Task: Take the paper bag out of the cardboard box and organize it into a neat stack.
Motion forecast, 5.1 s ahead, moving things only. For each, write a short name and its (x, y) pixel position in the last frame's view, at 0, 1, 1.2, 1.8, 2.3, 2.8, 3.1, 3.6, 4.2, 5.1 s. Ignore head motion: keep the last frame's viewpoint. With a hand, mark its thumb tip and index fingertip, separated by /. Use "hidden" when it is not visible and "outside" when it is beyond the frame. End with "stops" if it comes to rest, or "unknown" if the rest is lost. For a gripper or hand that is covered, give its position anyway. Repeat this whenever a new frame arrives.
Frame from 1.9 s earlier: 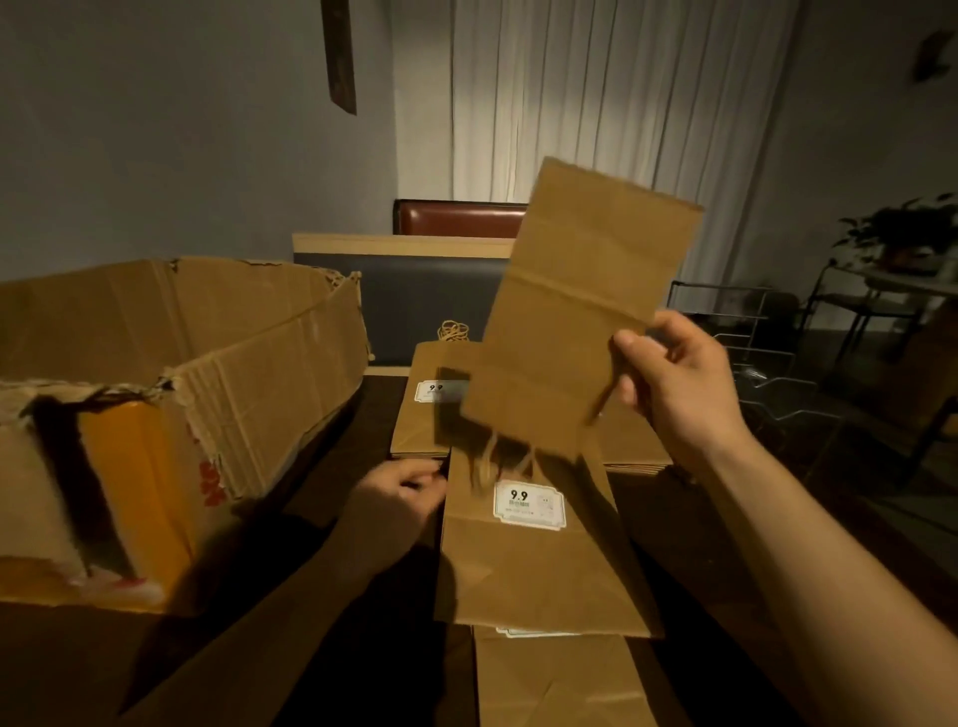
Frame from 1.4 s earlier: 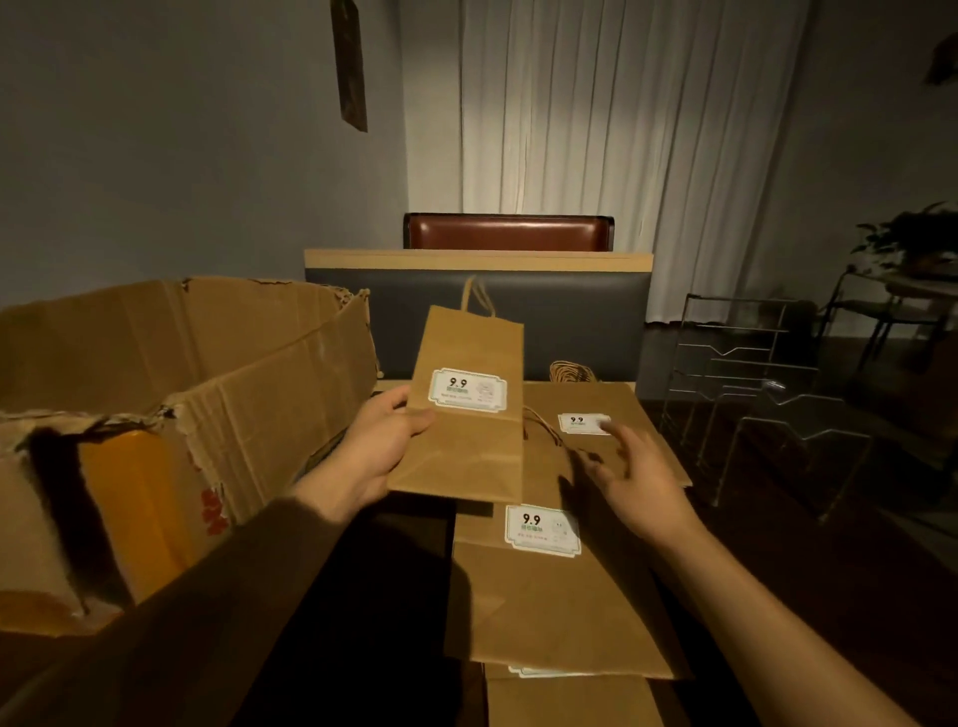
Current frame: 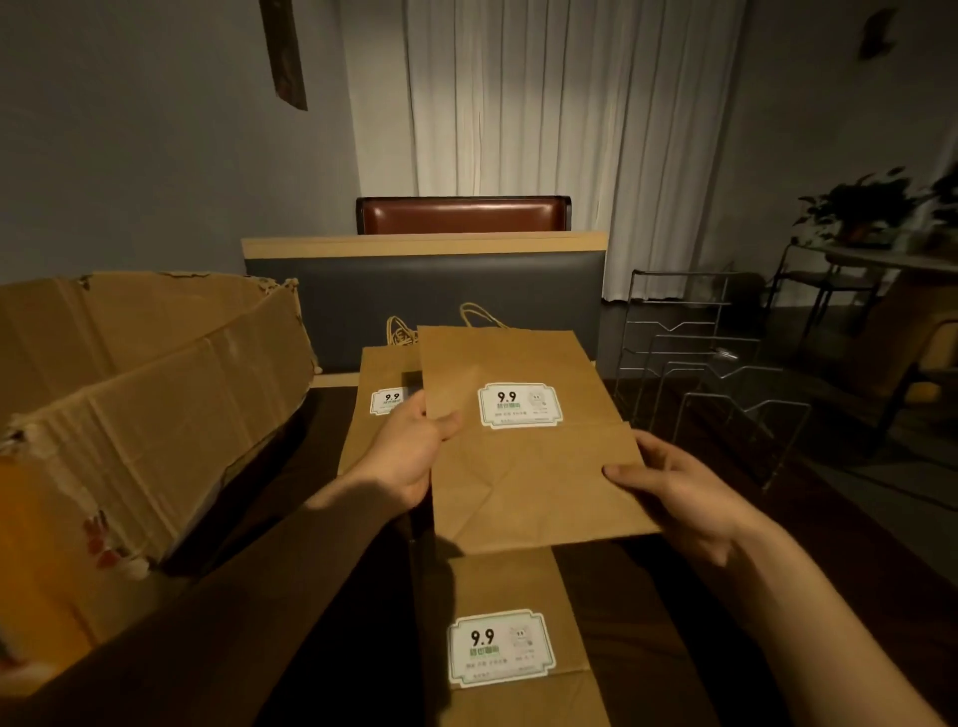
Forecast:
bunch of narrow brown paper bags: (506, 660) (502, 687) (510, 705) (450, 616) (457, 572) (445, 566) (458, 585) (426, 489) (429, 467) (402, 415)
left hand: (462, 415)/(471, 396) (426, 533)/(432, 525) (448, 576)/(462, 565) (404, 528)/(415, 508) (388, 505)/(397, 504) (367, 493)/(383, 515) (408, 503)/(427, 505) (403, 479)/(395, 440) (406, 523)/(399, 459) (372, 431)/(370, 419)
right hand: (602, 467)/(595, 436) (522, 577)/(539, 512) (516, 600)/(535, 512) (467, 509)/(496, 507) (559, 452)/(545, 449) (561, 452)/(545, 454) (497, 489)/(483, 485) (485, 499)/(475, 459) (469, 512)/(481, 444) (482, 509)/(474, 471)

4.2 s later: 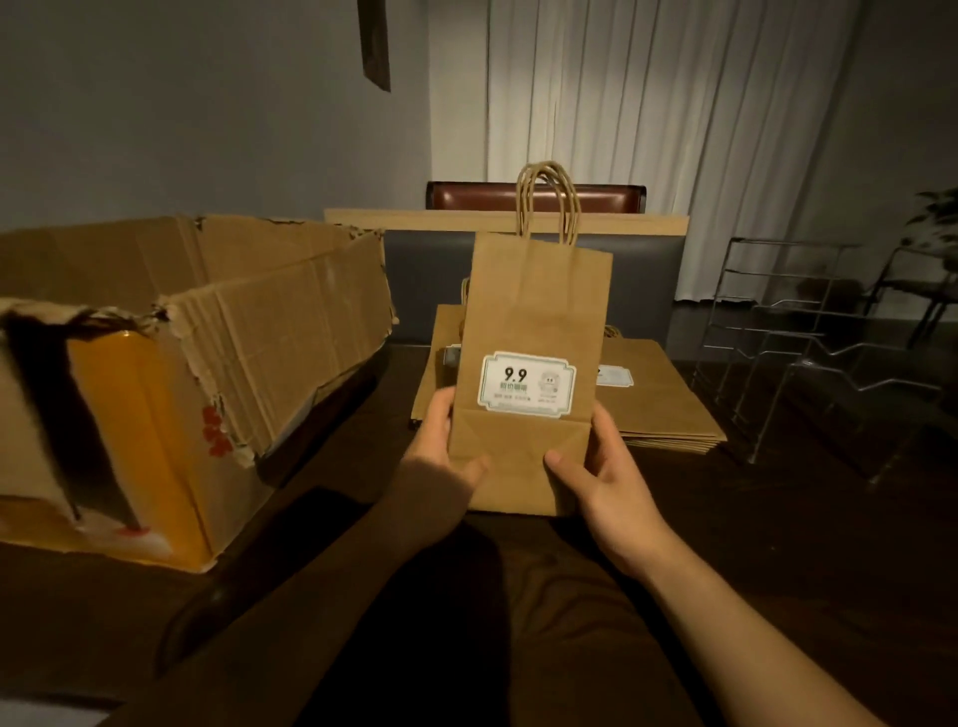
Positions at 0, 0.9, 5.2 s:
bunch of narrow brown paper bags: (525, 382) (476, 358) hidden
left hand: (482, 458)/(481, 392) (447, 378)/(443, 368) (151, 240)/(181, 221)
right hand: (545, 455)/(562, 391) (556, 458)/(550, 419) (191, 253)/(191, 257)

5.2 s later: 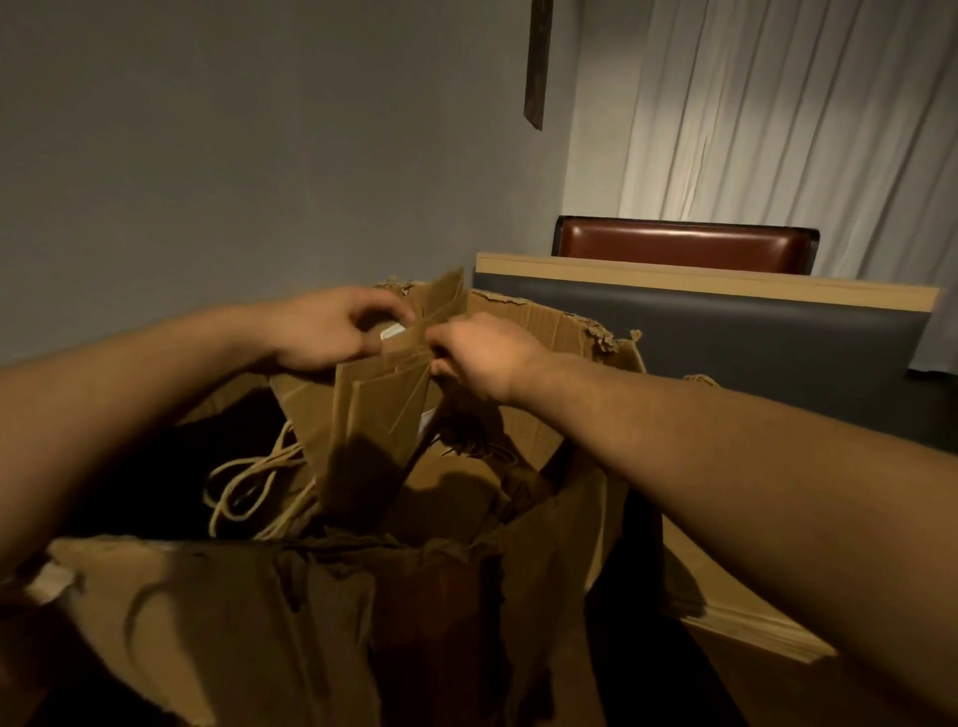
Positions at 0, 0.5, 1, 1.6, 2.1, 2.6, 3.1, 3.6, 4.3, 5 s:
bunch of wide brown paper bags: (382, 420) (381, 409) outside hidden hidden hidden hidden hidden outside hidden
left hand: (393, 348)/(422, 324) (383, 303)/(394, 274) outside (892, 714)/(889, 690) outside outside outside outside outside outside/(784, 709)
right hand: (425, 361)/(424, 364) (404, 284)/(412, 276) outside outside outside outside outside outside outside outside

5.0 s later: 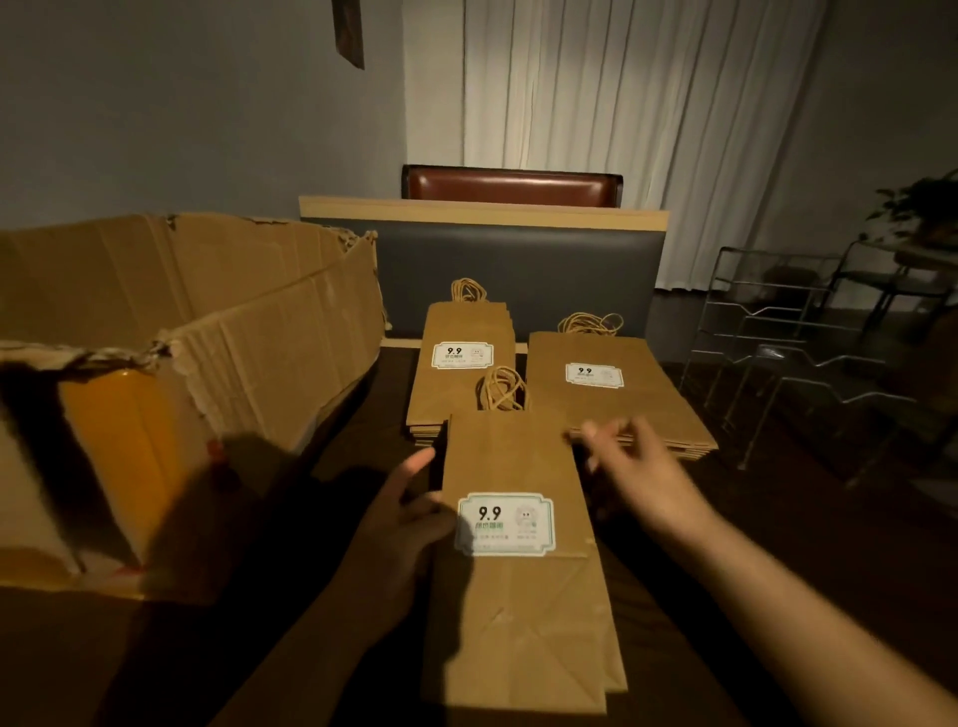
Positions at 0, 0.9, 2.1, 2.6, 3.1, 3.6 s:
bunch of narrow brown paper bags: (516, 547) (539, 508) (442, 566) (449, 596) (445, 522) (406, 612)
left hand: (458, 518)/(445, 451) (442, 490)/(453, 511) (416, 620)/(375, 537) (404, 623)/(404, 568) (396, 572)/(402, 497) (338, 651)/(358, 589)
right hand: (578, 433)/(590, 443) (652, 466)/(626, 461) (467, 595)/(500, 544) (482, 632)/(491, 541) (485, 554)/(479, 497) (453, 604)/(421, 577)

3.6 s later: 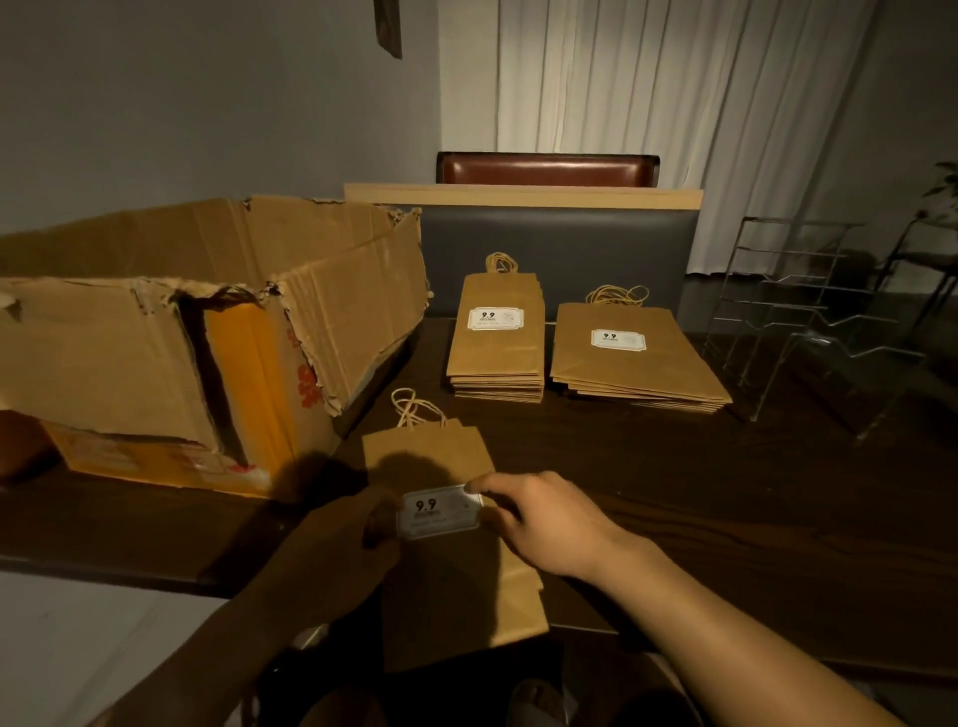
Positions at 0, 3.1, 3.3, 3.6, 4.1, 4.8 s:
bunch of narrow brown paper bags: (445, 532) (488, 515) stops
wide brown paper bag: hidden hidden (218, 289) (192, 223) (179, 73) (487, 327)

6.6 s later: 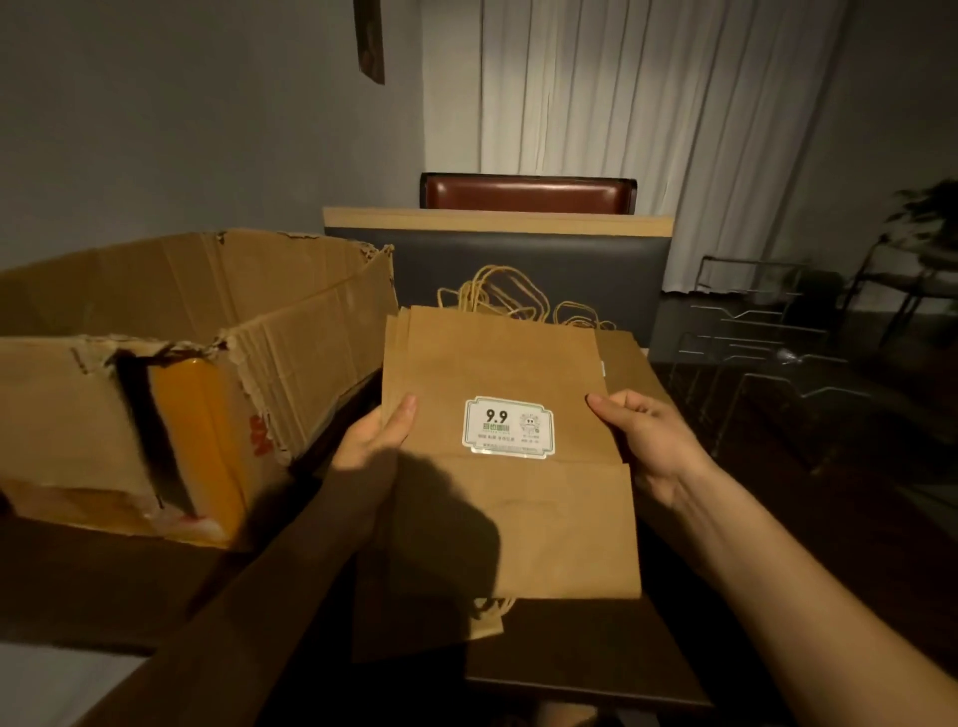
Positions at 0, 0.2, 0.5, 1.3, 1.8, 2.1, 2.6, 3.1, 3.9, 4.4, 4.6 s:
wide brown paper bag: (509, 450) (555, 442) (607, 357) (629, 347) (629, 347) hidden hidden hidden hidden hidden hidden
bunch of wide brown paper bags: hidden (424, 463) (480, 456) (496, 395) (526, 432) (580, 418) (588, 374) (607, 391) stops
bunch of narrow brown paper bags: hidden hidden hidden hidden (417, 314) (453, 353) (451, 368) (487, 406) (470, 362) (420, 561) (422, 554)
left hand: (415, 401)/(435, 397) (418, 408)/(438, 403) (409, 400)/(419, 400) (411, 335)/(432, 344) (448, 366)/(459, 353) (449, 364)/(458, 349) (416, 373)/(420, 346) (448, 391)/(432, 331) (363, 368)/(270, 299) (381, 550)/(394, 536) (384, 524)/(387, 516)
right hand: (585, 401)/(600, 415) (628, 379)/(632, 402) (668, 343)/(670, 344) (576, 363)/(574, 358) (585, 379)/(577, 373) (634, 358)/(627, 369) (638, 339)/(640, 344) (499, 329)/(463, 266) (504, 352)/(494, 331) (442, 551)/(448, 517) (452, 539)/(464, 495)

